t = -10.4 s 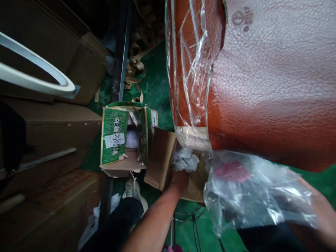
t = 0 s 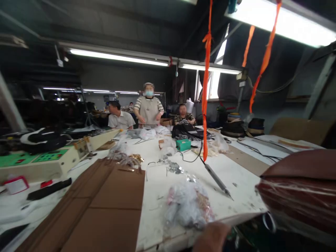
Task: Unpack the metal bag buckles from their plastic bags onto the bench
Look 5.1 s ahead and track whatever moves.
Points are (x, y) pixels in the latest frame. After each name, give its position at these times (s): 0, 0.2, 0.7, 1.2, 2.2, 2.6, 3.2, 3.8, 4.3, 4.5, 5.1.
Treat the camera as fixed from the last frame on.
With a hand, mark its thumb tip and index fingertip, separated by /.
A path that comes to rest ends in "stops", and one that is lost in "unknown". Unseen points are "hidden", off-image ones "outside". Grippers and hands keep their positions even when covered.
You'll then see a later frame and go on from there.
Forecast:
wooden stool with red padded seat: hidden hidden (311, 178) (126, 127) (145, 101) (147, 105) (157, 111) (157, 111) (157, 111) (157, 111) hidden
clear plastic bag: (180, 204) (180, 204) (180, 204) (180, 204) (180, 204) (180, 204) (180, 204) (183, 199) (183, 199) (182, 199) (163, 195)
plastic bag of gold buckles: (197, 204) (197, 204) (197, 204) (197, 204) (197, 204) (197, 204) (197, 204) (195, 201) (198, 202) (195, 200) (177, 192)

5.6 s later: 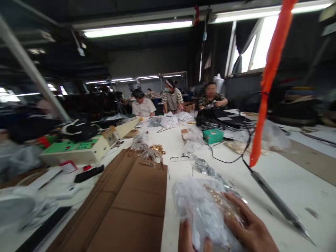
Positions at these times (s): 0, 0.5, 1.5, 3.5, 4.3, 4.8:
clear plastic bag: (194, 210) (189, 219) (176, 242) (172, 240) (168, 247) (170, 249)
plastic bag of gold buckles: (218, 210) (211, 215) (198, 225) stops

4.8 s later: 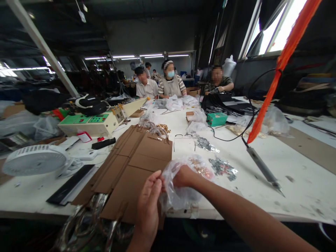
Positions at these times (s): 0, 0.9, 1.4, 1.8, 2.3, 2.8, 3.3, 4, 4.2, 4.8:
clear plastic bag: (177, 185) (182, 171) (187, 150) (187, 153) (175, 146) (158, 145) (158, 137) stops
white paper-wrapped buckle bundle: hidden hidden hidden hidden (201, 151) (216, 141) (211, 153) (214, 143) stops
silver electric screwdriver: (263, 169) (263, 169) (263, 169) (263, 169) (263, 169) (263, 169) (263, 169) (263, 169) (263, 169) (283, 155)
left hand: (157, 180)/(158, 175) (165, 173)/(162, 170) (170, 142)/(167, 140) (176, 134)/(176, 132) (163, 138)/(163, 136) (146, 139)/(145, 138) (190, 148)/(189, 140) (216, 135)/(213, 138) (214, 132)/(212, 136) (216, 136)/(214, 139)

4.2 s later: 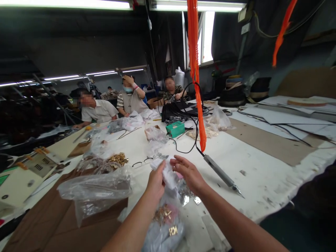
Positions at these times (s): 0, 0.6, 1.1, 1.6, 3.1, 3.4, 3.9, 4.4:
white paper-wrapped buckle bundle: (168, 174) (174, 169) (174, 171) (174, 178) (176, 177) (176, 178) (175, 178) (175, 175)
white wrapping paper: hidden hidden hidden hidden (190, 151) (189, 153) (179, 162) (176, 161)
silver electric screwdriver: (220, 172) (234, 159) (235, 157) (202, 169) stops
left hand: (167, 160)/(167, 162) (173, 160)/(174, 161) (174, 165)/(172, 160) (175, 169)/(175, 166) (176, 168)/(177, 165) (176, 169)/(177, 165) (175, 164)/(177, 164) (175, 165)/(174, 162)
right hand: (178, 164)/(175, 157) (213, 162)/(213, 159) (211, 162)/(212, 163) (180, 171)/(179, 167) (191, 144)/(193, 146) (191, 142)/(192, 144) (179, 150)/(178, 154) (176, 166)/(181, 159)

